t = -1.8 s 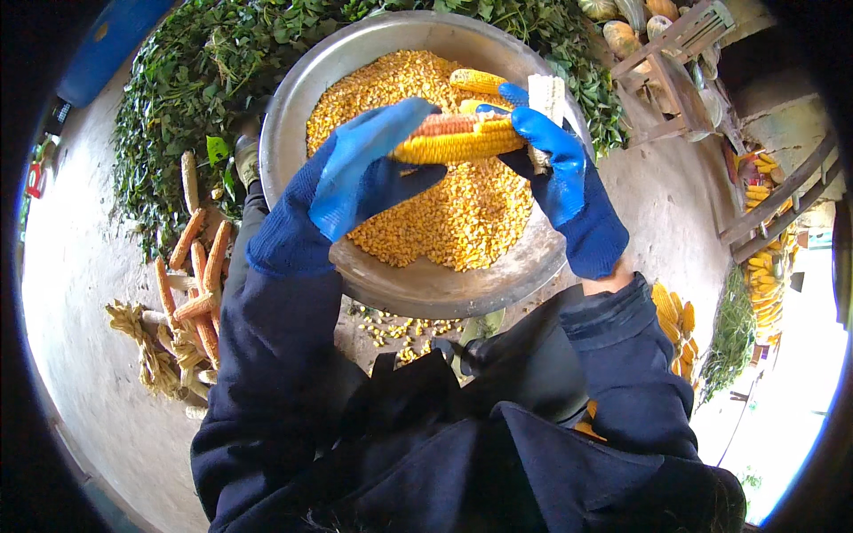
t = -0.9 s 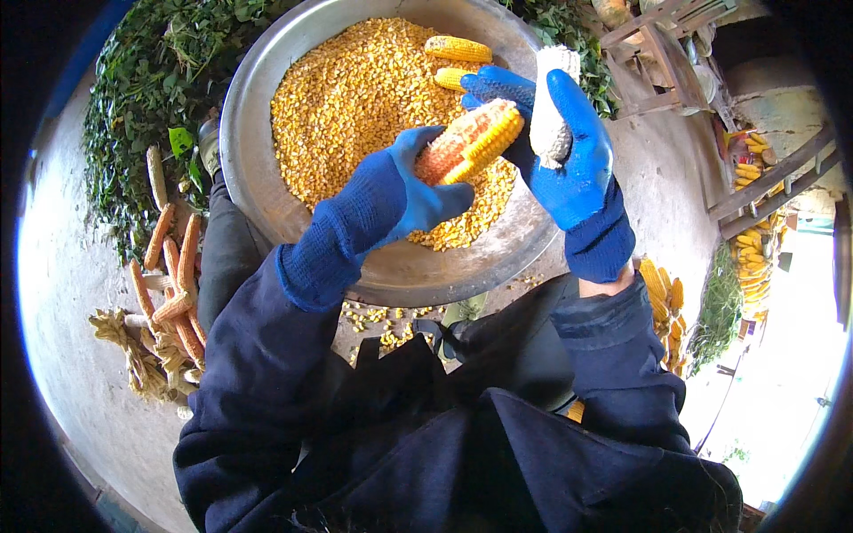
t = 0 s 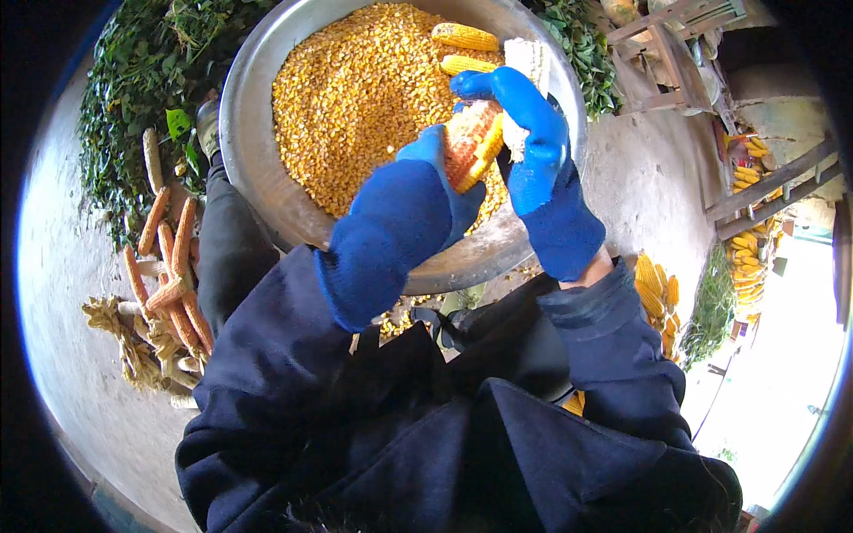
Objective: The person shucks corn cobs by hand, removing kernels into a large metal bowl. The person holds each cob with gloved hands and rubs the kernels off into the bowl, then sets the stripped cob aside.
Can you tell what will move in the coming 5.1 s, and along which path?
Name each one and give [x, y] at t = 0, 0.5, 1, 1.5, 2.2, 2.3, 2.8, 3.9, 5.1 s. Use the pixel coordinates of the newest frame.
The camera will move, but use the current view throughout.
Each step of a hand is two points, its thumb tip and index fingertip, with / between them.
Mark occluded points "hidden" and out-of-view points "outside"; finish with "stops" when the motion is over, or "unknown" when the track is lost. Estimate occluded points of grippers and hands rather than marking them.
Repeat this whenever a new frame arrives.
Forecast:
yellow corn ear with reddish core: [471, 149] [463, 149] [458, 144] [461, 132] [472, 147] [470, 144] [461, 136] [451, 148] [470, 147]
bare white corn cob: [524, 87] [514, 92] [509, 94] [537, 88] [532, 88] [535, 92] [523, 91] [479, 91] [534, 92]
left hand: [478, 190]/[437, 135] [483, 182]/[434, 135] [482, 175]/[435, 144] [479, 170]/[432, 134] [491, 190]/[456, 156] [495, 183]/[466, 165] [494, 170]/[458, 157] [486, 175]/[446, 151] [490, 198]/[450, 157]
right hand: [532, 117]/[490, 72] [507, 106]/[467, 80] [495, 94]/[463, 76] [541, 67]/[485, 52] [538, 66]/[484, 62] [542, 77]/[485, 64] [525, 74]/[477, 62] [463, 106]/[435, 86] [547, 65]/[483, 60]

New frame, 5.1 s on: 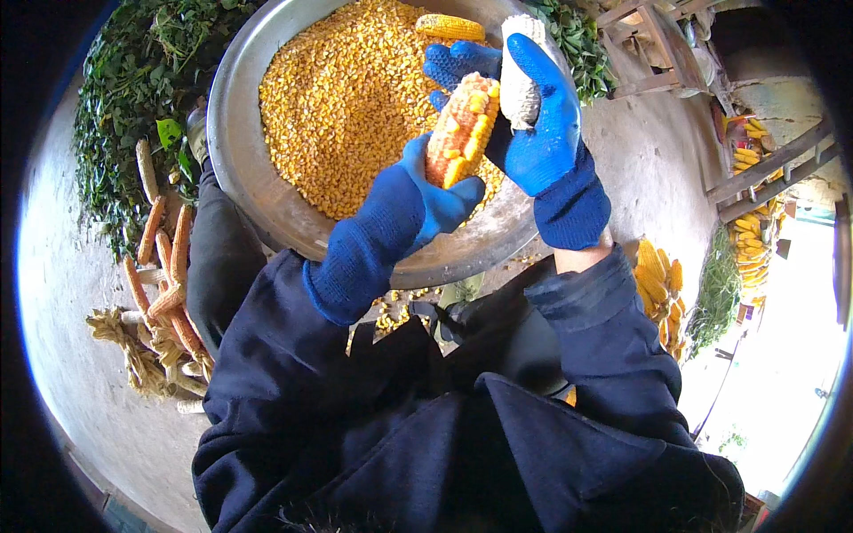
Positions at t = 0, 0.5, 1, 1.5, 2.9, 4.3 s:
bare white corn cob: [520, 75] [541, 73] [496, 73] [520, 75] [487, 79] [510, 51]
left hand: [481, 187]/[440, 147] [483, 180]/[469, 165] [476, 195]/[457, 166] [490, 179]/[489, 177] [484, 167]/[465, 166] [427, 123]/[446, 138]
right hand: [531, 46]/[466, 45] [548, 48]/[473, 39] [493, 65]/[447, 70] [532, 66]/[458, 60] [509, 112]/[434, 68] [482, 60]/[451, 61]

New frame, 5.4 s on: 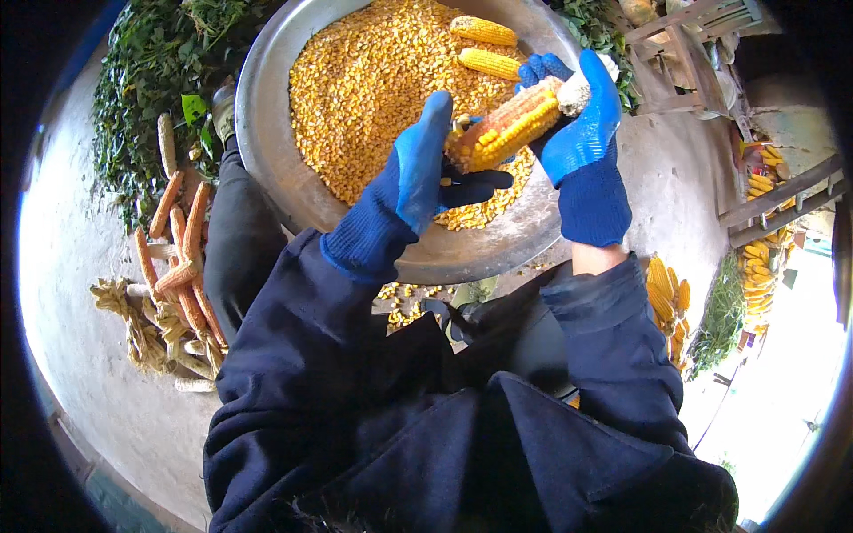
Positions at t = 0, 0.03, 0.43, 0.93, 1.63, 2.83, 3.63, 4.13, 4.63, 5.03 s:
yellow corn ear with reddish core: [508, 127] [509, 128] [496, 132] [518, 124] [514, 128] [498, 172] [472, 172] [482, 158] stops
bare white corn cob: [581, 87] [583, 90] [562, 67] [587, 92] [571, 83] [541, 87] [518, 91] [539, 86] [526, 93] [517, 90]
left hand: [453, 102]/[488, 127] [456, 101]/[490, 124] [464, 119]/[479, 155] [485, 113]/[485, 132] [489, 123]/[483, 138] [505, 139]/[502, 157] [449, 102]/[492, 141] [474, 107]/[500, 129] [459, 122]/[482, 124] [485, 133]/[491, 114]
right hand: [587, 55]/[547, 52] [592, 58]/[551, 56] [570, 51]/[535, 47] [600, 64]/[558, 58] [582, 56]/[532, 60] [560, 54]/[487, 64] [538, 62]/[477, 62] [552, 59]/[500, 50] [543, 94]/[494, 53] [529, 89]/[479, 58]

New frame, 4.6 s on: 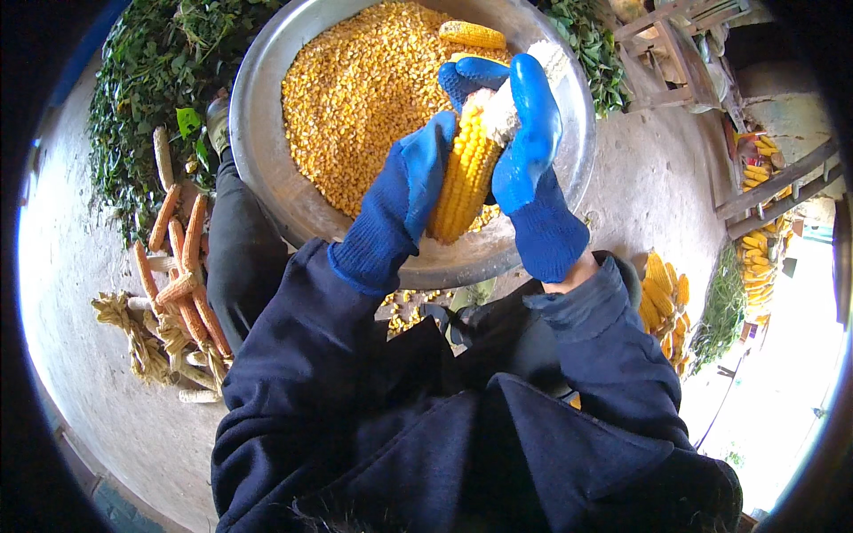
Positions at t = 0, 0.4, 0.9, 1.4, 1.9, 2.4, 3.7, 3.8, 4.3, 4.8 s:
yellow corn ear with reddish core: [465, 168] [467, 165] [464, 160] [460, 165] [502, 132] [474, 149] [483, 149] [507, 136] [470, 148] [490, 130]
bare white corn cob: [513, 96] [504, 93] [513, 97] [510, 91] [567, 79] [529, 82] [544, 91] [561, 97] [532, 63] [559, 69]
left hand: [448, 128]/[472, 128] [475, 138]/[480, 118] [459, 116]/[483, 107] [427, 113]/[467, 122] [478, 114]/[488, 130] [440, 114]/[476, 131] [441, 126]/[457, 133] [468, 124]/[479, 134] [454, 127]/[476, 151] [464, 119]/[472, 141]
right hand: [530, 96]/[480, 57] [515, 92]/[465, 64] [528, 70]/[469, 53] [534, 58]/[471, 50] [593, 48]/[501, 36] [542, 53]/[484, 54] [542, 58]/[502, 64] [571, 63]/[524, 64] [522, 53]/[484, 52] [560, 47]/[513, 45]

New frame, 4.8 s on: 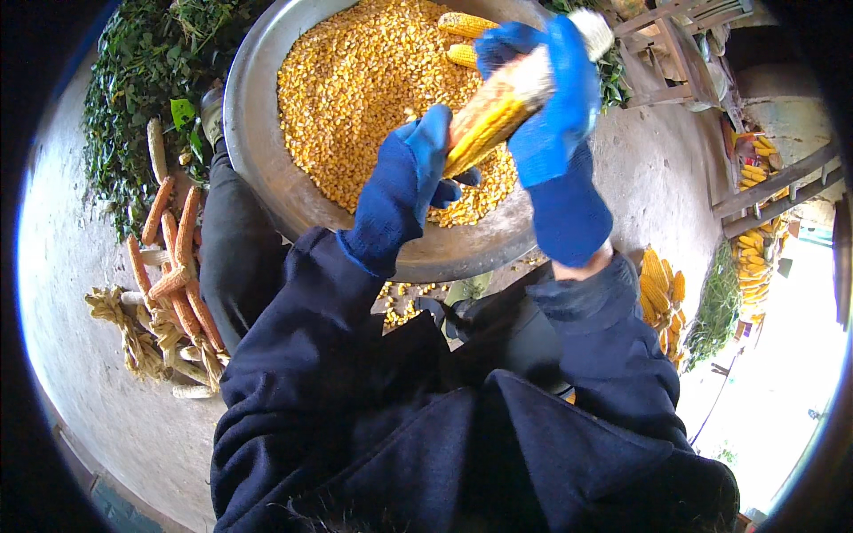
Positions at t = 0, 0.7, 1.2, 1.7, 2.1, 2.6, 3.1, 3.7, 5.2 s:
yellow corn ear with reddish core: [488, 120] [474, 103] [474, 141] [474, 120] [477, 133] [472, 121] [475, 123] [470, 127] [469, 154]
bare white corn cob: [560, 59] [544, 70] [525, 80] [552, 83] [531, 83] [542, 85] [532, 89] [521, 88] [494, 94]
left hand: [461, 109]/[469, 131] [490, 143]/[472, 120] [501, 181]/[480, 185] [507, 149]/[504, 168] [509, 167]/[489, 182] [508, 151]/[489, 155] [506, 162]/[488, 158] [490, 165]/[460, 150] [481, 188]/[445, 165]
right hand: [561, 36]/[513, 34] [576, 45]/[504, 29] [510, 105]/[481, 95] [550, 68]/[502, 44] [512, 94]/[481, 79] [517, 88]/[507, 49] [511, 85]/[499, 49] [510, 83]/[488, 52] [465, 108]/[459, 96]

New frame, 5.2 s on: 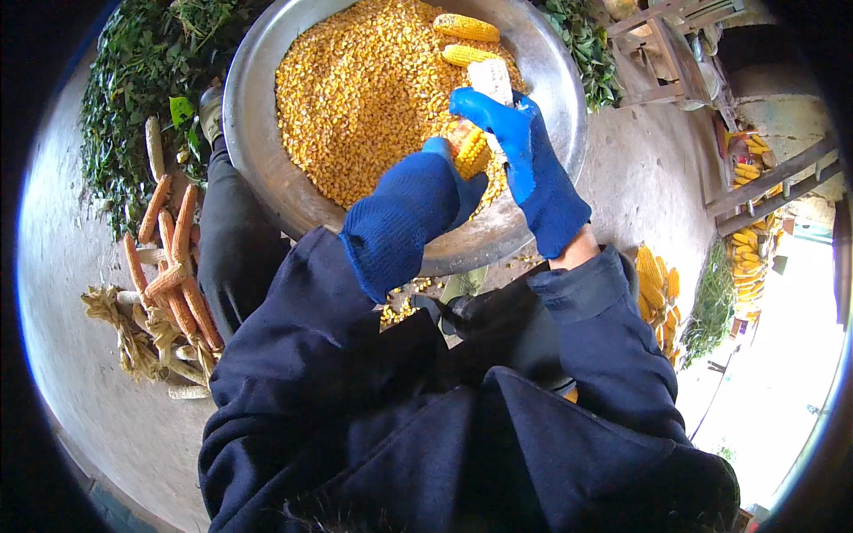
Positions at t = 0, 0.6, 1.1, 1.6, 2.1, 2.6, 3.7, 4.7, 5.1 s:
yellow corn ear with reddish core: [467, 149] [484, 116] [460, 123] [494, 121] [466, 139] [472, 128] [497, 118] [458, 147] [495, 104]
bare white corn cob: [492, 91] [549, 85] [534, 58] [564, 71] [553, 69] [560, 67] [566, 74] [506, 59] [588, 89]
left hand: [478, 183]/[442, 161] [501, 143]/[473, 130] [433, 82]/[471, 122] [470, 96]/[492, 123] [434, 95]/[487, 124] [452, 116]/[475, 134] [471, 91]/[485, 113] [470, 122]/[474, 126] [410, 102]/[404, 103]
right hand: [464, 103]/[457, 92] [556, 62]/[508, 44] [506, 91]/[495, 60] [533, 69]/[500, 50] [536, 78]/[504, 47] [510, 75]/[485, 50] [544, 75]/[517, 61] [450, 79]/[450, 70] [565, 70]/[553, 60]

